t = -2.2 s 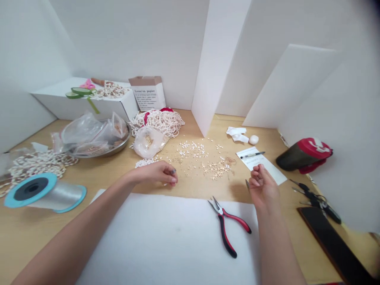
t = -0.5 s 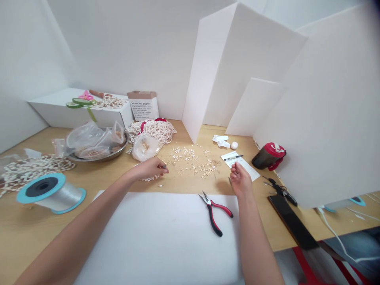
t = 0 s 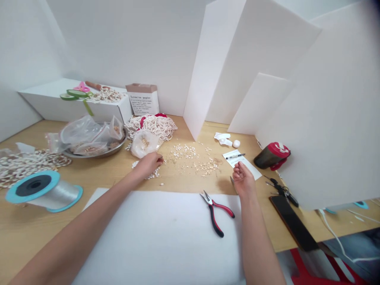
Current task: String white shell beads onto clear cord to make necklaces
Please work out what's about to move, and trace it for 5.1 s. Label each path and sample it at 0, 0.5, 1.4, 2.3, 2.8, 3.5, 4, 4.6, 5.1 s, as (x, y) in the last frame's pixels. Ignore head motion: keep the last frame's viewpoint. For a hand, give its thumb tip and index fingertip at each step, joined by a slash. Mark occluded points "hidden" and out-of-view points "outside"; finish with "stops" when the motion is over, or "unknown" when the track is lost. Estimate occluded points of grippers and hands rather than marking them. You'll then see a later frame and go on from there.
clear beading cord: (235, 168) (234, 167) (219, 164) (197, 174) (197, 176) (197, 176) (196, 176) (197, 175) (194, 175)
white shell bead: hidden hidden (179, 161) (190, 172) (190, 175) stops
left hand: (162, 163)/(162, 164) (163, 162)/(162, 164) (179, 160)/(179, 160) (190, 172)/(190, 171) (191, 174)/(191, 173) (193, 176)/(192, 175) (194, 175)/(191, 171) (195, 177)/(192, 169) (192, 179)/(194, 172)
right hand: (239, 163)/(239, 163) (238, 163)/(238, 163) (221, 163)/(221, 164) (199, 175)/(198, 175) (200, 178)/(198, 178) (200, 177)/(198, 178) (200, 177)/(198, 178) (199, 175)/(197, 177) (197, 177)/(194, 177)

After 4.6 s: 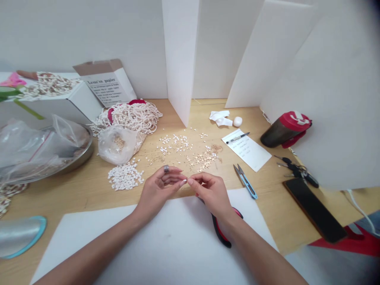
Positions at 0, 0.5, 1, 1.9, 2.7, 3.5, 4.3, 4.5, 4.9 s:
clear beading cord: (187, 180) (183, 180) (173, 176) (196, 177) (242, 162) (233, 157) (231, 157) (231, 156) (216, 163)
white shell bead: (185, 180) (183, 180) (172, 175) (185, 183) hidden (147, 189) stops
left hand: (185, 184)/(179, 173) (181, 186)/(183, 176) (170, 173)/(169, 160) (184, 186)/(186, 186) (147, 189)/(145, 201) (134, 174)/(134, 175) (141, 167)/(142, 170) (146, 166)/(146, 168) (147, 165)/(147, 167)
right hand: (190, 180)/(187, 182) (186, 184)/(184, 182) (192, 184)/(190, 176) (208, 171)/(207, 171) (249, 148)/(249, 149) (236, 156)/(236, 153) (234, 157)/(233, 154) (233, 157)/(233, 154) (219, 163)/(217, 161)

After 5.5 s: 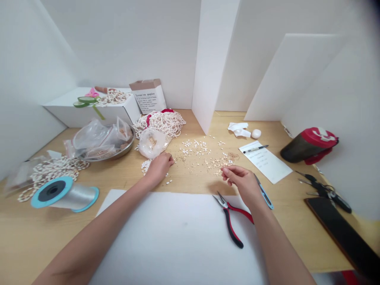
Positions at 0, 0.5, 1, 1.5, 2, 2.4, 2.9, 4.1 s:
clear beading cord: (222, 169) (206, 176) (206, 179) (205, 178) (206, 177) (206, 177) (205, 178) (202, 185)
white shell bead: hidden (201, 174) (203, 178) (202, 177) (202, 175) (202, 175) (203, 177) (200, 184)
left hand: (174, 162)/(173, 164) (202, 173)/(201, 175) (202, 175)/(202, 178) (203, 176)/(202, 176) (202, 175)/(202, 176) (202, 176)/(202, 176) (203, 176)/(203, 177) (202, 183)/(199, 188)
right hand: (224, 170)/(222, 171) (211, 180)/(207, 178) (211, 182)/(207, 182) (211, 181)/(206, 181) (211, 181)/(206, 181) (211, 181)/(206, 181) (210, 181)/(205, 181) (207, 188)/(205, 187)

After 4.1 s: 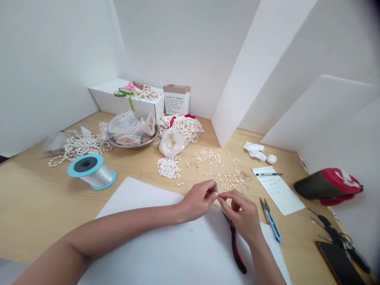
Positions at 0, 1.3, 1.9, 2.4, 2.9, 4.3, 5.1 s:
clear beading cord: (217, 196) (183, 150) (200, 150) (201, 189) (220, 232) (229, 213) (249, 190)
left hand: (218, 194)/(215, 198) (150, 135)/(151, 142) unknown
right hand: (221, 200)/(219, 199) (187, 184)/(186, 186) (178, 191)/(176, 190) (255, 219)/(243, 187) (232, 248)/(226, 242) (238, 218)/(234, 213) (263, 185)/(261, 184)

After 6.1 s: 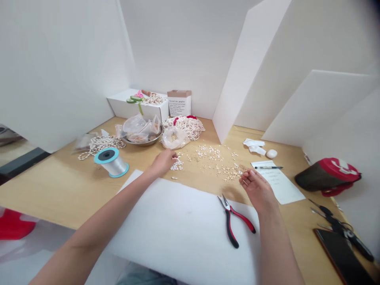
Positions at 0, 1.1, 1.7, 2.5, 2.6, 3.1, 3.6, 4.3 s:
clear beading cord: (241, 177) (236, 177) (230, 178) (213, 180) (210, 180) stops
white shell bead: hidden hidden (178, 158) (197, 168) (200, 172) (203, 178) stops
left hand: (177, 159)/(176, 159) (177, 162)/(177, 163) (178, 160)/(179, 161) (196, 170)/(196, 166) (199, 173)/(198, 170) (203, 179)/(202, 178) stops
right hand: (251, 172)/(250, 171) (243, 173)/(242, 172) (235, 174)/(234, 173) (215, 179)/(214, 181) (213, 181)/(212, 182) (214, 183)/(211, 182) stops

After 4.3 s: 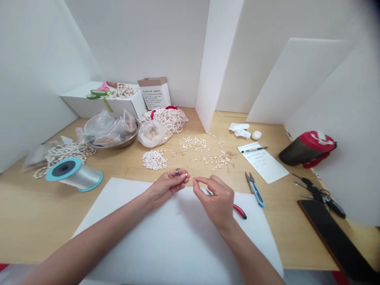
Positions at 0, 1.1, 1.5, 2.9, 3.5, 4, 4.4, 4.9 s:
clear beading cord: (192, 179) (190, 178) (187, 177) (178, 214) (135, 234) (162, 198) (191, 193) (182, 193)
left hand: (186, 177)/(185, 173) (189, 179)/(186, 166) (185, 177)/(186, 167) (182, 261)/(201, 268) unknown
right hand: (198, 181)/(195, 180) (193, 179)/(192, 179) (190, 178)/(187, 176) (166, 170)/(166, 170) (156, 167)/(155, 168) unknown

